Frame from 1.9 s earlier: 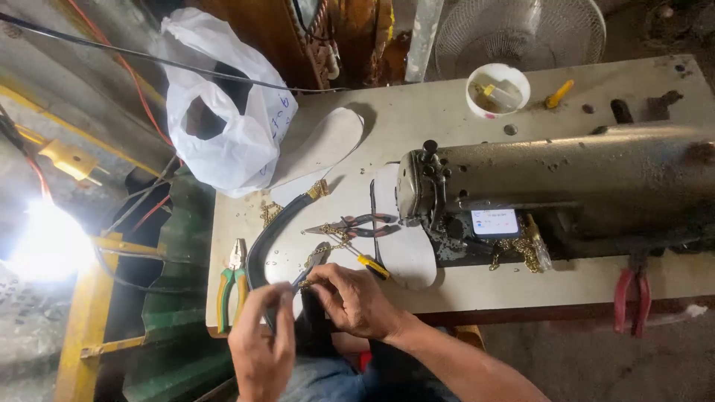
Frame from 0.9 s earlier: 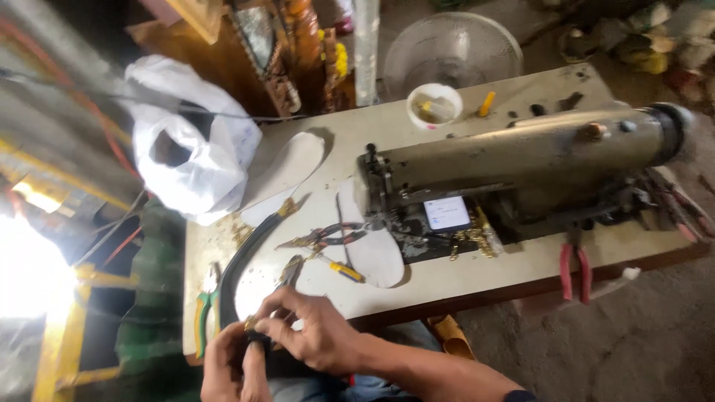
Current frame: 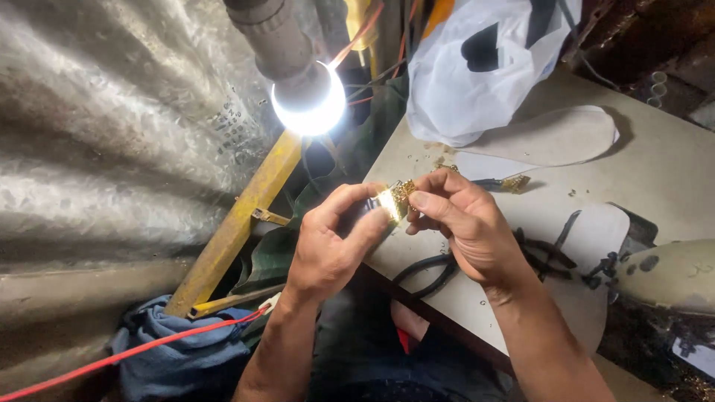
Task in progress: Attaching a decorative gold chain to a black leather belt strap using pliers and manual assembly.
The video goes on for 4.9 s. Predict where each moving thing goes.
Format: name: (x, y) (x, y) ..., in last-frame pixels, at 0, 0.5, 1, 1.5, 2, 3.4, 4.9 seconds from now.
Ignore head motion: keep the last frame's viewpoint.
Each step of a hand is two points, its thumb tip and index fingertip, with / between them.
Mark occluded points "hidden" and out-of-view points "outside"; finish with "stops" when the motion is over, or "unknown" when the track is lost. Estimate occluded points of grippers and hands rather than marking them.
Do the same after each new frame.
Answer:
black leather strap with gold chain ends: (363, 210) (359, 213) (369, 218) (374, 218) (375, 218) (363, 234) (358, 221)
left hand: (385, 213)/(388, 187) (387, 214)/(381, 187) (394, 220)/(391, 190) (388, 229)/(388, 194) (388, 231)/(386, 195) (412, 249)/(414, 264) (370, 251)/(370, 236)
right hand: (418, 191)/(413, 193) (414, 193)/(412, 193) (423, 205)/(422, 197) (418, 210)/(413, 208) (416, 209)/(414, 210) (419, 210)/(416, 213) (419, 214)/(412, 216)

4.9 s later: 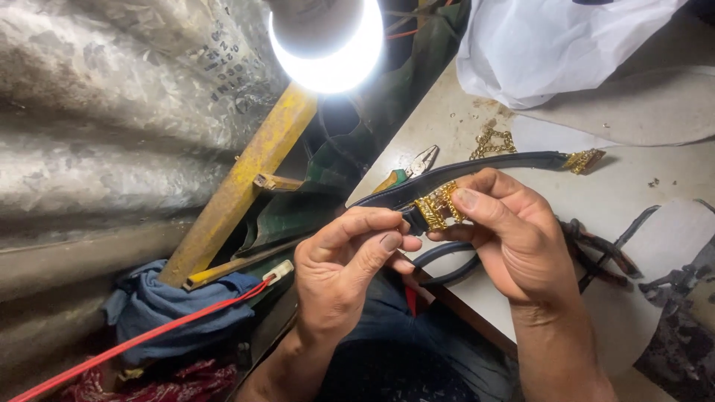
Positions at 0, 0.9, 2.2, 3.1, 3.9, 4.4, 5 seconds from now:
black leather strap with gold chain ends: (385, 199) (405, 182) (412, 181) (423, 179) (435, 178) (433, 178) (391, 195)
left hand: (397, 239)/(399, 221) (395, 207)/(402, 199) (413, 240)/(420, 240) (402, 223)/(412, 220) (412, 223)/(424, 219) (414, 224)/(422, 221) (423, 283)/(433, 277)
right hand: (461, 196)/(453, 197) (466, 193)/(460, 192) (453, 211)/(450, 215) (450, 206)/(454, 208) (448, 210)/(449, 216) (448, 212)/(450, 218) (452, 206)/(448, 207)

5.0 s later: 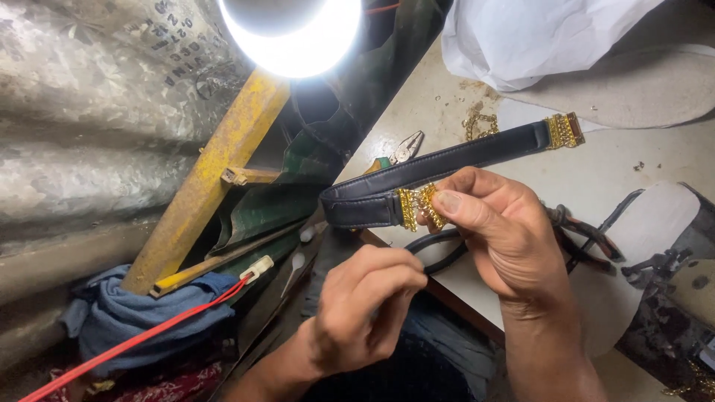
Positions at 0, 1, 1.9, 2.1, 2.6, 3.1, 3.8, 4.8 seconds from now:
black leather strap with gold chain ends: (374, 188) (380, 192) (381, 184) (382, 184) (377, 210) (377, 205) (368, 205) (369, 203)
pliers with green and yellow handles: (385, 163) (385, 163) (380, 206) (381, 206) (350, 240) (341, 329) (380, 303) (377, 294)
left hand: (410, 282)/(420, 276) (379, 227)/(365, 213) (388, 211)/(369, 197) (387, 208)/(370, 197) (372, 248)/(351, 230) (360, 359)/(369, 346) (383, 336)/(399, 349) (374, 320)/(402, 320)
right hand: (439, 198)/(435, 198) (475, 186)/(473, 183) (470, 194)/(467, 190) (467, 194)/(465, 191) (469, 189)/(467, 189) (453, 196)/(455, 189) (432, 219)/(440, 218) (422, 230)/(432, 225)

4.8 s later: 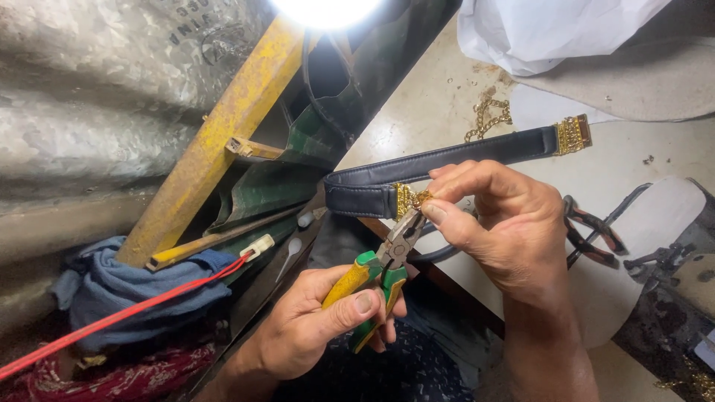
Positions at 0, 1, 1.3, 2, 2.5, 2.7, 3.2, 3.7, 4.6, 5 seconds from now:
black leather strap with gold chain ends: (374, 179) (372, 179) (375, 177) (393, 170) (393, 173) (392, 172) (399, 142) (398, 139) stops
pliers with green and yellow handles: (380, 271) (379, 267) (383, 277) (363, 234) (347, 228) (346, 222) (361, 184) (364, 176) stops
left hand: (376, 297)/(403, 300) (374, 289)/(409, 282) (378, 308)/(389, 323) (377, 254)/(371, 254) (361, 245)/(356, 239) (360, 239)/(349, 233) (371, 204)/(357, 196) (416, 215)/(416, 215) (411, 215)/(421, 217) (391, 212)/(397, 206)
right hand: (428, 208)/(439, 203) (428, 201)/(438, 204) (440, 188)/(451, 191) (496, 165)/(504, 161) (496, 176)/(501, 175) (493, 176)/(500, 173) (508, 154)/(510, 148) (502, 152)/(506, 149) (485, 164)/(492, 162) (495, 159)/(499, 159)

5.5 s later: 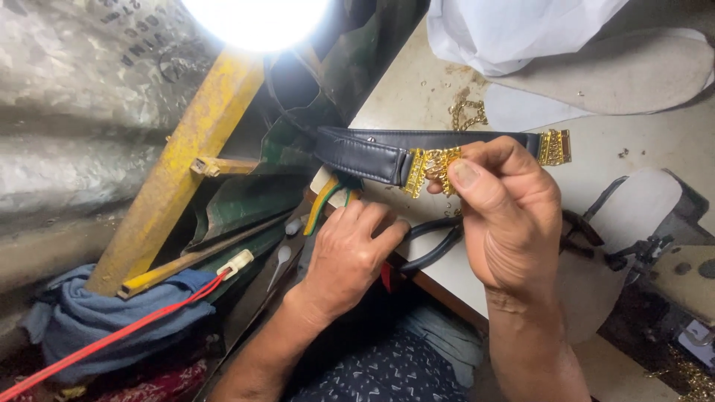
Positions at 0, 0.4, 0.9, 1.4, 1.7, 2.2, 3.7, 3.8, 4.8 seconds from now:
black leather strap with gold chain ends: (363, 151) (363, 152) (356, 158) (383, 146) (373, 143) (375, 143) (352, 146) (349, 146) (345, 150)
left hand: (392, 233)/(401, 224) (393, 237)/(390, 247) (373, 234)/(382, 218) (383, 224)/(404, 217) (381, 217)/(393, 209) (379, 209)/(392, 201) (372, 202)/(384, 192) (375, 204)/(381, 191) (361, 211)/(364, 211)
right hand: (458, 170)/(466, 166) (458, 172)/(464, 167) (460, 183)/(464, 182) (455, 203)/(458, 198) (451, 180)/(454, 172) (447, 172)/(449, 166) (448, 175)/(451, 166) (448, 175)/(450, 166) (438, 186)/(441, 181)

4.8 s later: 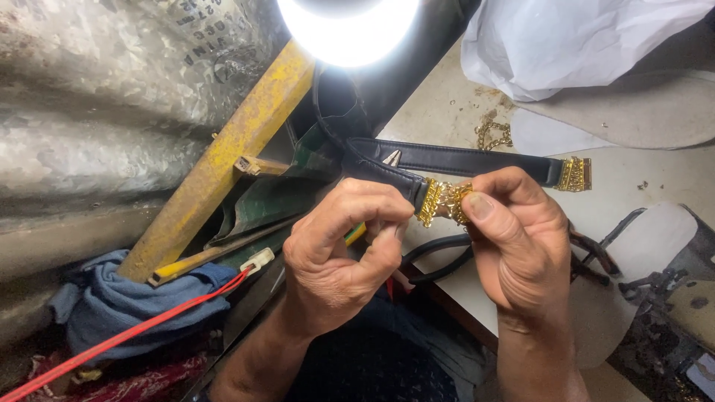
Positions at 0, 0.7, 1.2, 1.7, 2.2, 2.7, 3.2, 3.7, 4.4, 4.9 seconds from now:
left hand: (400, 219)/(405, 219) (415, 213)/(426, 206) (417, 209)/(430, 202) (421, 213)/(429, 204) (424, 218)/(429, 211) (422, 217)/(422, 200) (420, 212)/(417, 200) (425, 209)/(421, 197) (417, 209)/(414, 201) (418, 213)/(415, 202)
right hand: (471, 201)/(474, 196) (466, 204)/(466, 198) (466, 206)/(466, 200) (465, 208)/(465, 202) (464, 207)/(469, 200) (465, 206)/(467, 199) (459, 202)/(461, 195) (453, 199)/(458, 191) (440, 208)/(459, 187) (443, 209)/(468, 178)

